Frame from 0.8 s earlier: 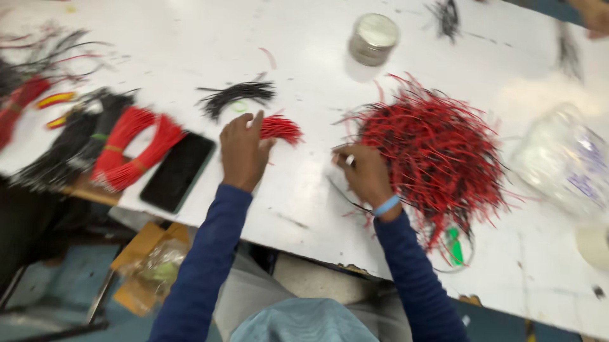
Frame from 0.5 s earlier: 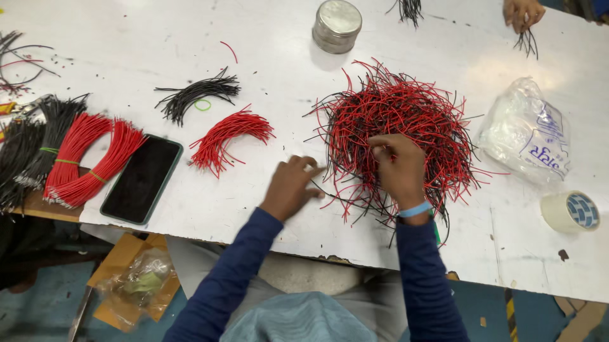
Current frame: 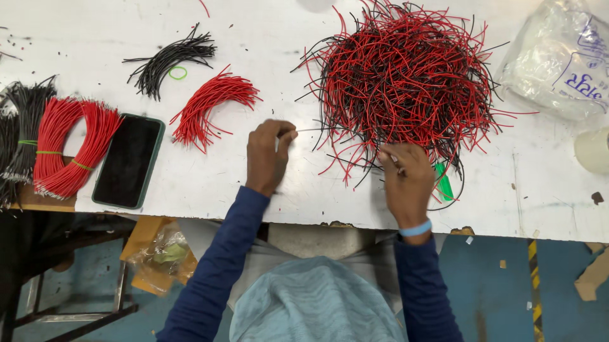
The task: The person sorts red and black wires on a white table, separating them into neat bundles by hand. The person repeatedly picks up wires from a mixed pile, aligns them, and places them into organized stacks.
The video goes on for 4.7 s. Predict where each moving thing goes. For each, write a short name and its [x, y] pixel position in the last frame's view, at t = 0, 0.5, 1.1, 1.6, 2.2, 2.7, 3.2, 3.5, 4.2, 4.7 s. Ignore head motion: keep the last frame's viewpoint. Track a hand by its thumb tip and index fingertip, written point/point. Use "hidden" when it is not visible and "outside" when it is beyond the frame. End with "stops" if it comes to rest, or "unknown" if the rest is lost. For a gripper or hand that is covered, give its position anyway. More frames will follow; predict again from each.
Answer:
small bunch of black wires: [290, 133] [293, 151] [297, 157] [297, 161] [300, 146] [282, 147] [294, 125] [307, 98] [289, 100] [274, 101]
left hand: [296, 135]/[293, 132] [320, 148]/[314, 140] [296, 153]/[301, 157] [303, 170]/[301, 168] [315, 142]/[311, 142] [287, 144]/[294, 143] [291, 114]/[293, 106] [312, 92]/[321, 89] [341, 77]/[350, 82] [263, 76]/[276, 81]
right hand: [379, 152]/[382, 143] [362, 116]/[367, 113] [360, 146]/[353, 145] [307, 155]/[301, 153] [408, 126]/[402, 125] [310, 94]/[323, 94] [354, 76]/[353, 76] [382, 61]/[375, 67] [347, 104]/[349, 79] [467, 85]/[475, 71]

